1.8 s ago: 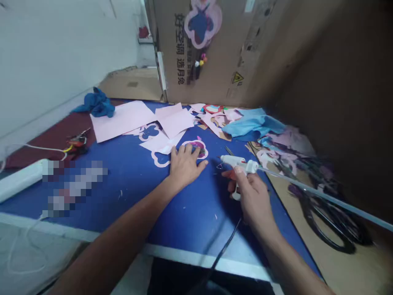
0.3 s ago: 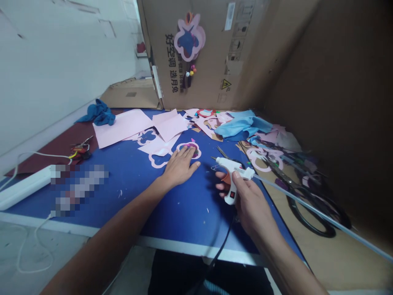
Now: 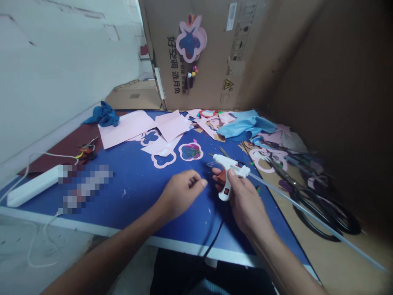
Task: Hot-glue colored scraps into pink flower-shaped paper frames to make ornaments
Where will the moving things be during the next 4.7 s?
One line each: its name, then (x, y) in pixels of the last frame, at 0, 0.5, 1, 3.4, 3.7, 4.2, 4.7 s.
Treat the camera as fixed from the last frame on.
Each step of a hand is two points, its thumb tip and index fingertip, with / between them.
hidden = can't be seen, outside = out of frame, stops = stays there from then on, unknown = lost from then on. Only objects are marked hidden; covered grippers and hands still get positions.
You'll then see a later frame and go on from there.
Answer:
white hot glue gun: (229, 170) (198, 167) (200, 162) (179, 145) (185, 145) (193, 153) (196, 153)
left hand: (204, 179)/(202, 185) (186, 231)/(180, 243) (211, 188)/(197, 190) (183, 162)/(181, 169) (189, 164)/(191, 169) (178, 161)/(184, 162) (163, 149)/(166, 142)
right hand: (227, 166)/(217, 169) (197, 165)/(188, 167) (198, 162)/(189, 164) (194, 220)/(190, 213) (179, 158)/(183, 165) (187, 161)/(192, 173) (189, 162)/(195, 174)

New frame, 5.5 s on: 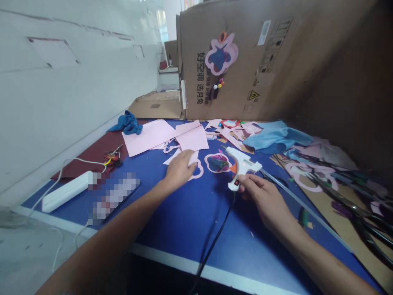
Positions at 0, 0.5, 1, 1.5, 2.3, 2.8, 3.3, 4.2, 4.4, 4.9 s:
empty pink flower-shaped paper frame: (194, 170) (194, 170) (194, 170) (194, 170) (194, 170) (194, 170) (194, 170) (182, 157) (177, 158) (174, 158)
bunch of pink paper sheets: (192, 138) (192, 137) (178, 107) (155, 126) (147, 127) stops
left hand: (193, 162)/(195, 152) (179, 139)/(183, 132) (163, 103)/(162, 106) (160, 129)/(161, 118) (213, 162)/(214, 157) (213, 163)/(211, 154) (218, 158)/(215, 154) (184, 151)/(188, 150) (180, 152)/(183, 154) (166, 167)/(168, 171)
right hand: (234, 175)/(237, 188) (233, 174)/(237, 190) (234, 173)/(238, 190) (233, 174)/(238, 190) (232, 170)/(236, 183) (233, 169)/(235, 181) (237, 168)/(240, 181) stops

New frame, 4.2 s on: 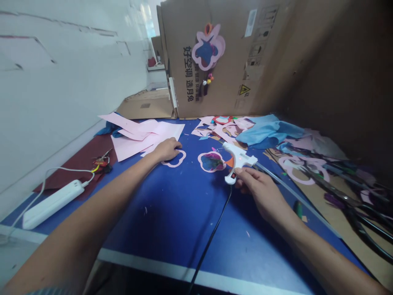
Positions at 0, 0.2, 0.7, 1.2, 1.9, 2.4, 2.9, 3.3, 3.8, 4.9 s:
pink flower ornament with colored scraps: (211, 161) (211, 161) (211, 161) (211, 161) (211, 161) (211, 161) (212, 162) (214, 163) hidden (213, 169)
empty pink flower-shaped paper frame: (174, 158) (168, 161) (164, 161) hidden hidden hidden hidden hidden (160, 163) (160, 163)
left hand: (177, 151)/(181, 149) (173, 153)/(176, 155) (159, 170)/(162, 173) (208, 149)/(213, 145) (197, 135)/(199, 130) (203, 159)/(200, 155) (212, 158)/(207, 155) (216, 158)/(208, 156) unknown

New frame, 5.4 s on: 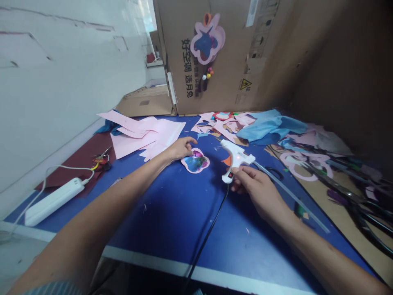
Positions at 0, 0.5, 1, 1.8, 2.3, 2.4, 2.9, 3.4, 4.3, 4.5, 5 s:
white hot glue gun: (236, 157) (234, 157) (236, 157) (236, 157) (236, 158) (236, 158) (230, 162) (215, 178) (206, 185) stops
left hand: (192, 155)/(198, 146) (197, 164)/(207, 164) (199, 168)/(207, 165) (197, 165)/(199, 165) (196, 162)/(198, 167) (196, 162)/(198, 167) (187, 156)/(191, 151) (182, 149)/(185, 142) (186, 153)/(187, 147) (187, 157)/(188, 150) (187, 157)/(189, 150)
right hand: (228, 167)/(230, 180) (226, 168)/(229, 180) (227, 167)/(231, 180) (227, 168)/(232, 181) (226, 168)/(230, 180) (226, 169)/(229, 180) (223, 170)/(227, 179) (213, 185)/(215, 192) (203, 150)/(202, 144) (197, 146)/(197, 141) (193, 146)/(196, 142)

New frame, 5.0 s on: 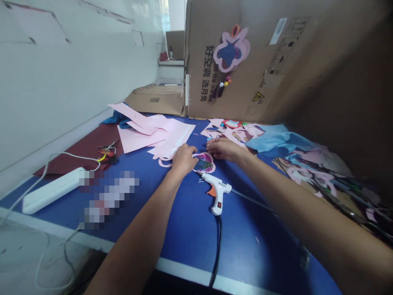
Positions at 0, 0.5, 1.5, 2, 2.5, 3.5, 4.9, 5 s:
pink flower ornament with colored scraps: (203, 163) (205, 157) (214, 143) (210, 143) (212, 144) (216, 149) (218, 154) (218, 154)
left hand: (195, 159)/(198, 152) (199, 155)/(197, 140) (216, 141)/(208, 136) (213, 143)/(208, 134) (217, 145)/(211, 137) (222, 147)/(216, 141) (218, 141)/(212, 149) (218, 140)/(213, 149)
right hand: (204, 149)/(207, 145) (206, 152)/(203, 142) (216, 149)/(217, 133) (222, 143)/(224, 137) (219, 142)/(223, 140) (222, 142)/(226, 135) (222, 142)/(224, 148) (222, 143)/(226, 149)

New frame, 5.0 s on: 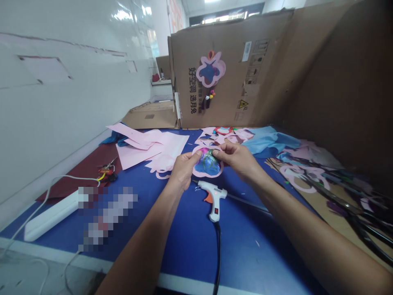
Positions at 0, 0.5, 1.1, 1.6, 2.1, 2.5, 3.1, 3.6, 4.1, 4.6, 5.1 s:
white hot glue gun: (214, 196) (214, 196) (214, 196) (214, 196) (214, 196) (214, 196) (214, 196) (212, 194) (213, 193) (224, 187) (254, 186)
pink flower ornament with colored scraps: (208, 162) (208, 162) (207, 162) (207, 162) (205, 159) (201, 155) (202, 154) (192, 150) (188, 150) (186, 150) (204, 170)
left hand: (207, 149)/(205, 157) (208, 151)/(207, 157) (206, 150)/(204, 156) (204, 152)/(200, 159) (202, 151)/(196, 159) (198, 147)/(195, 154) (201, 150)/(196, 154) (189, 146)/(185, 152) (186, 146)/(181, 153) (183, 146)/(179, 153) (204, 165)/(200, 168)
right hand: (209, 151)/(216, 156) (210, 150)/(218, 155) (209, 152)/(217, 156) (209, 152)/(218, 155) (213, 145)/(219, 153) (205, 161)/(215, 161) (212, 153)/(217, 154) (211, 199)/(217, 194) (220, 203)/(220, 197) (226, 196)/(232, 192) (246, 188)/(254, 206)

